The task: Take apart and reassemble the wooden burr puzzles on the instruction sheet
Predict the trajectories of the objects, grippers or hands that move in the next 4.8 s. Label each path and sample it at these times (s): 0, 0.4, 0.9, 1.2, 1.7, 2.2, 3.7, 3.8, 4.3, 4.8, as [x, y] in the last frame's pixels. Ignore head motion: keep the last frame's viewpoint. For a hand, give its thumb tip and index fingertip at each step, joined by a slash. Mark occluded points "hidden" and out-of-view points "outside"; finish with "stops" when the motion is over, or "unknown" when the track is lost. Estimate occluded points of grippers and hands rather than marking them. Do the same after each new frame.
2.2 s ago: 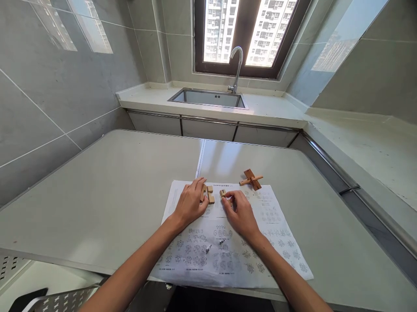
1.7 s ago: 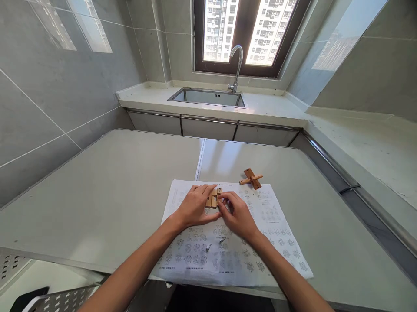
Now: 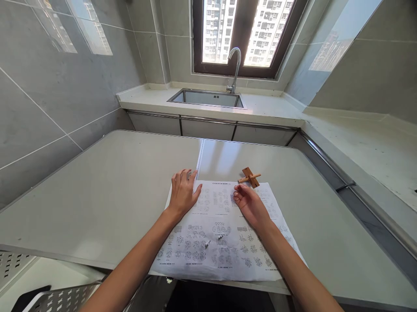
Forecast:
light notched wooden bar: [188, 192] [180, 187] stops
light notched wooden bar: [194, 190] [185, 185] stops
brown wooden plate with closed slot: [251, 178] [251, 178] [251, 178] [251, 178] [250, 177] [251, 177] [220, 192] [219, 193] [218, 196] [221, 192]
left hand: [199, 184]/[200, 172] [214, 205]/[219, 206] [212, 206]/[218, 206] [212, 205]/[218, 206] [212, 205]/[218, 206] [213, 205]/[218, 206] [217, 194]/[213, 177] [220, 198]/[220, 185] [218, 201]/[224, 189] [216, 199]/[223, 186]
right hand: [240, 185]/[240, 188] [241, 185]/[242, 188] [243, 183]/[243, 186] [249, 180]/[249, 185] [258, 180]/[254, 181] [256, 180]/[254, 180] [222, 203]/[227, 212] [221, 206]/[226, 214] [225, 204]/[229, 213] [233, 195]/[234, 208]

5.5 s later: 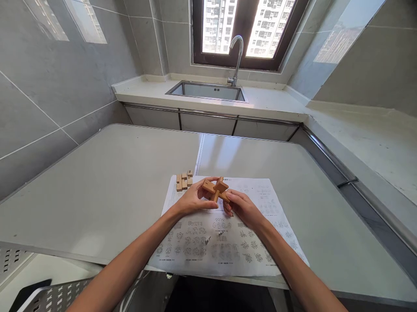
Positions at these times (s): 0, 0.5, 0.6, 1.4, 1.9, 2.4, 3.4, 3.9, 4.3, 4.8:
brown wooden plate with closed slot: [216, 191] [215, 190] [215, 189] [226, 182] [223, 182] [220, 187] [218, 193] [217, 195] stops
left hand: [217, 208]/[220, 179] [222, 207]/[220, 180] [220, 204]/[221, 180] [215, 185]/[217, 193] [209, 178]/[216, 181] unknown
right hand: [227, 194]/[229, 205] [225, 194]/[226, 202] [226, 194]/[228, 203] [230, 189]/[233, 197] [230, 190]/[230, 195] [227, 195]/[224, 201] [224, 193]/[222, 191] [225, 195]/[222, 195] [226, 197]/[223, 197] [212, 213]/[222, 182]

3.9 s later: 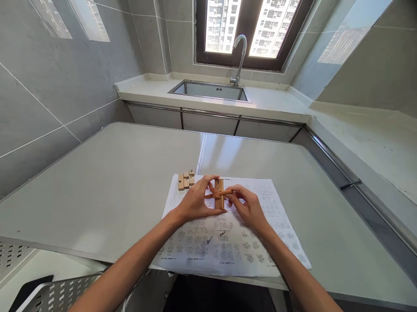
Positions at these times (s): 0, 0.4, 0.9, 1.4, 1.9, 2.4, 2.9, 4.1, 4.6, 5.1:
brown wooden plate with closed slot: [219, 194] [218, 192] [218, 195] [216, 189] [209, 179] [209, 179] [215, 186] [218, 190] [219, 192] [221, 197]
brown wooden plate with C-shaped notch: hidden hidden [225, 197] [218, 191] [210, 179] [211, 179] [220, 186] [219, 191] [214, 188] [214, 191]
left hand: [225, 213]/[221, 180] [222, 208]/[218, 178] [221, 201]/[224, 182] [220, 197]/[221, 179] [217, 190]/[212, 174] [218, 190]/[214, 177] [224, 202]/[223, 187] [225, 204]/[220, 179] [225, 200]/[220, 179] [215, 183]/[218, 180]
right hand: [228, 195]/[224, 195] [228, 197]/[225, 197] [214, 213]/[225, 182] [221, 203]/[229, 181] [221, 202]/[225, 182] [220, 201]/[221, 186] [228, 192]/[229, 185] [228, 192]/[227, 192] [226, 193]/[225, 193] [231, 189]/[228, 191]

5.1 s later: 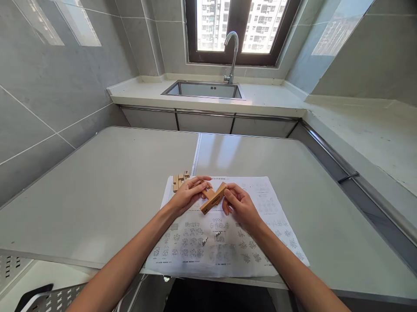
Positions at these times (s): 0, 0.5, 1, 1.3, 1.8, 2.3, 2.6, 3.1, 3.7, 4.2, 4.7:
brown wooden plate with closed slot: [214, 198] [225, 200] [227, 195] [227, 194] [225, 195] [222, 198] [215, 198] [209, 186] [201, 180] stops
brown wooden plate with C-shaped notch: [219, 193] [219, 193] [219, 193] [219, 192] [216, 195] [214, 199] [207, 200] [201, 191] [194, 181] stops
brown wooden plate with C-shaped notch: [208, 192] [206, 198] [205, 196] [209, 191] hidden hidden hidden hidden [186, 184] stops
left hand: [208, 185]/[212, 181] [206, 179]/[210, 180] [208, 186]/[210, 181] [210, 191]/[213, 183] [216, 207]/[222, 187] [218, 213]/[221, 185] [217, 212]/[219, 185] [212, 197]/[213, 181] [184, 197]/[185, 180] [157, 207]/[158, 203] [158, 208]/[161, 207]
right hand: [224, 190]/[222, 192] [228, 185]/[223, 189] [233, 183]/[231, 183] [232, 185]/[230, 182] [224, 190]/[222, 183] [224, 191]/[220, 185] [221, 192]/[216, 186] [219, 196]/[213, 187] [237, 212]/[232, 206] [254, 232]/[252, 232] [253, 233]/[251, 233]

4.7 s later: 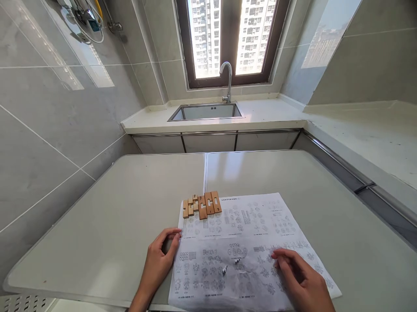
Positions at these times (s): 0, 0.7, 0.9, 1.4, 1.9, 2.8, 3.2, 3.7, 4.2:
left hand: [179, 236]/[180, 234] [180, 239]/[182, 236] [180, 239]/[182, 236] [183, 241]/[179, 247] [176, 241]/[160, 254] [175, 241]/[160, 253] [177, 240]/[163, 253] stops
right hand: [277, 259]/[275, 258] [279, 260]/[274, 259] [279, 259]/[273, 258] [278, 258]/[272, 258] [278, 257]/[272, 257] [281, 258]/[275, 258] [280, 264]/[274, 268] [274, 267]/[271, 274] [273, 266]/[269, 273]

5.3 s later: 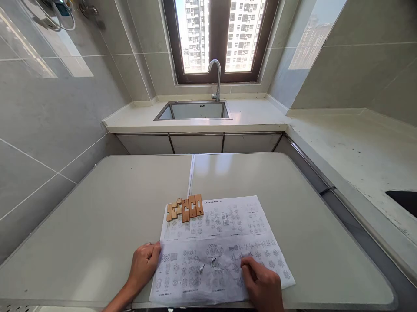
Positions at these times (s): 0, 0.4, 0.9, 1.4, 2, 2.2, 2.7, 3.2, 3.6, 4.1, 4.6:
light notched wooden bar: [169, 212] [169, 212] [169, 212] [170, 215] [189, 230] [197, 235] [218, 250] [208, 233] [203, 239] [213, 234] [219, 246]
light notched wooden bar: [174, 210] [174, 210] [174, 210] [174, 213] [185, 237] [212, 253] [226, 254] [228, 265] [228, 265] [228, 265] hidden
light notched wooden bar: [179, 206] [179, 206] [179, 206] [180, 207] [190, 230] [217, 248] [231, 250] [237, 250] [230, 253] [229, 250] [228, 245]
left hand: [159, 244]/[148, 262] [159, 245]/[147, 262] [163, 237]/[150, 255] [181, 221]/[180, 199] [191, 242]/[189, 220] [215, 262]/[218, 236] [230, 272]/[227, 235] [213, 239]/[213, 230] [198, 218]/[210, 245] [221, 243]/[222, 241] [230, 257]/[229, 264]
right hand: [246, 265]/[243, 272] [247, 264]/[243, 271] [247, 264]/[243, 272] [246, 265]/[242, 272] [246, 265]/[242, 270] [244, 266]/[239, 264] [237, 267]/[233, 256] [236, 262]/[239, 260] [236, 261]/[233, 261] [236, 262]/[229, 254] [234, 253]/[226, 241]

